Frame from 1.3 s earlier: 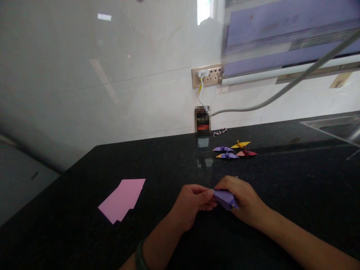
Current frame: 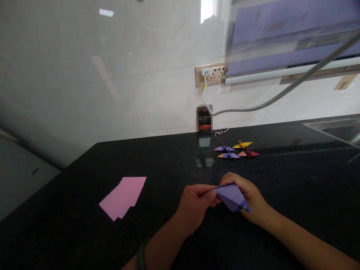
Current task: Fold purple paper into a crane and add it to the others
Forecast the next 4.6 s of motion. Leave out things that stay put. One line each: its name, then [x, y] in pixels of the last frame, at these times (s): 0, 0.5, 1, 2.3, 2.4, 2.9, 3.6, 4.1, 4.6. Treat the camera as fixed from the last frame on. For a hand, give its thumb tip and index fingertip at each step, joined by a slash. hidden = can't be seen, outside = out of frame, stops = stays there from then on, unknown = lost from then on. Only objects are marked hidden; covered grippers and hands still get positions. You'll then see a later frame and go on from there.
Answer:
purple origami paper: [232, 197] [227, 200] [224, 194] [223, 186] [225, 186] [226, 188] [224, 197] [225, 190] [226, 191]
left hand: [220, 192]/[223, 191] [218, 190]/[217, 197] [216, 189]/[214, 195] [225, 193]/[227, 203] [226, 194]/[228, 206] [229, 197]/[229, 208] [219, 189]/[217, 208] [227, 197]/[226, 207] [227, 199]/[224, 206]
right hand: [223, 197]/[222, 190] [222, 199]/[218, 192] [220, 190]/[219, 187] [223, 192]/[218, 188] [221, 192]/[217, 189] [227, 177]/[222, 185] [223, 184]/[224, 196] [227, 178]/[228, 191] [229, 180]/[230, 189]

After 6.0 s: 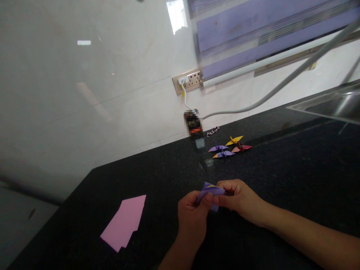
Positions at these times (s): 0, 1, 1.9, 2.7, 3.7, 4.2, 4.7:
purple origami paper: [211, 194] [208, 199] [207, 197] [200, 193] [201, 192] [203, 193] [204, 194]
left hand: [211, 194]/[213, 201] [205, 190]/[207, 196] [200, 187]/[203, 186] [193, 184]/[202, 185] [194, 185]/[202, 182] stops
right hand: [213, 200]/[219, 203] [210, 209]/[212, 214] [209, 204]/[208, 207] [207, 191]/[210, 186] [209, 190]/[211, 186] [209, 190]/[211, 188] [213, 191]/[205, 185]

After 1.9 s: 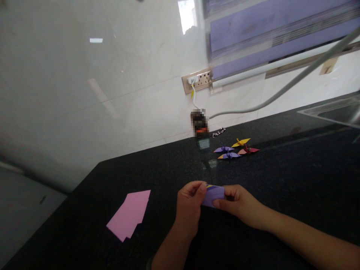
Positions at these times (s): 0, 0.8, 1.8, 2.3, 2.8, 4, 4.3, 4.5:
purple origami paper: [213, 196] [205, 192] [206, 190] [209, 191] [209, 193] [207, 198] stops
left hand: [206, 186]/[208, 185] [199, 182]/[208, 184] [200, 184]/[207, 181] [202, 184]/[208, 182] [202, 184]/[207, 181] [202, 188]/[209, 186] stops
right hand: [215, 203]/[213, 205] [213, 190]/[216, 185] [215, 189]/[216, 185] [214, 190]/[216, 187] [218, 191]/[211, 184] [220, 201]/[208, 197] [219, 202]/[209, 200] [219, 202]/[210, 201]

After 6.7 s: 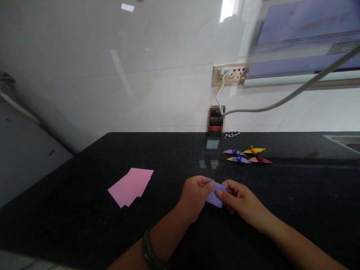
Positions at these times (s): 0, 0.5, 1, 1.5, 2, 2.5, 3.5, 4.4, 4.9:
purple origami paper: [215, 194] [216, 194] [216, 198] [216, 194] [220, 199] [212, 189] [226, 177] [225, 180] [223, 186]
left hand: [215, 184]/[216, 185] [215, 183]/[216, 185] [222, 190]/[218, 193] [211, 175]/[217, 189] [218, 183]/[219, 190] [209, 176]/[211, 183] [218, 182]/[216, 180] [215, 179]/[218, 181] [217, 181]/[223, 182]
right hand: [217, 191]/[221, 197] [218, 193]/[225, 200] [218, 196]/[225, 202] [219, 194]/[229, 201] [217, 192]/[224, 203] [220, 190]/[215, 193] [227, 181]/[226, 183] [228, 182]/[226, 185] [226, 185]/[221, 187]

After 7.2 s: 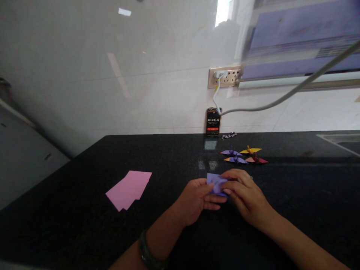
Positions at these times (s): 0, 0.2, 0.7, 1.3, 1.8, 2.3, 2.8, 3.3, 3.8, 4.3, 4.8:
purple origami paper: [217, 185] [218, 185] [219, 185] [218, 186] [219, 190] [219, 193] [220, 192] [219, 192] [217, 193] [220, 197] [223, 188]
left hand: [217, 185]/[222, 184] [217, 186]/[223, 185] [221, 186]/[225, 186] [220, 188]/[223, 185] [220, 193]/[223, 196] [217, 188]/[214, 178] [217, 186]/[219, 186] [215, 184]/[218, 188] [213, 182]/[214, 188] [217, 186]/[217, 193] [223, 191]/[220, 196]
right hand: [228, 190]/[222, 190] [227, 188]/[223, 189] [226, 184]/[224, 185] [227, 185]/[223, 186] [226, 188]/[221, 174] [215, 198]/[219, 201] [215, 198]/[223, 203] [216, 199]/[220, 204] [216, 199]/[217, 206] [215, 197]/[218, 206] [222, 188]/[219, 195]

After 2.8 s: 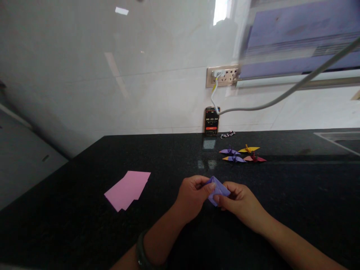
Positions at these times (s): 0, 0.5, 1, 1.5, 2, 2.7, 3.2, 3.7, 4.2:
purple origami paper: [218, 191] [217, 192] [215, 192] [218, 196] [221, 187] [221, 188] [220, 192] [220, 206] [220, 206]
left hand: [215, 185]/[217, 185] [213, 183]/[216, 187] [211, 181]/[212, 188] [215, 185]/[216, 192] [221, 190]/[219, 195] [219, 188]/[218, 197] [222, 191]/[219, 192] [220, 190]/[213, 200] [222, 193]/[215, 199]
right hand: [213, 197]/[221, 201] [214, 198]/[219, 202] [214, 198]/[215, 205] [213, 196]/[216, 205] [220, 187]/[217, 194] [219, 187]/[217, 194] [218, 191]/[219, 201] [217, 205]/[223, 214] [217, 207]/[223, 215]

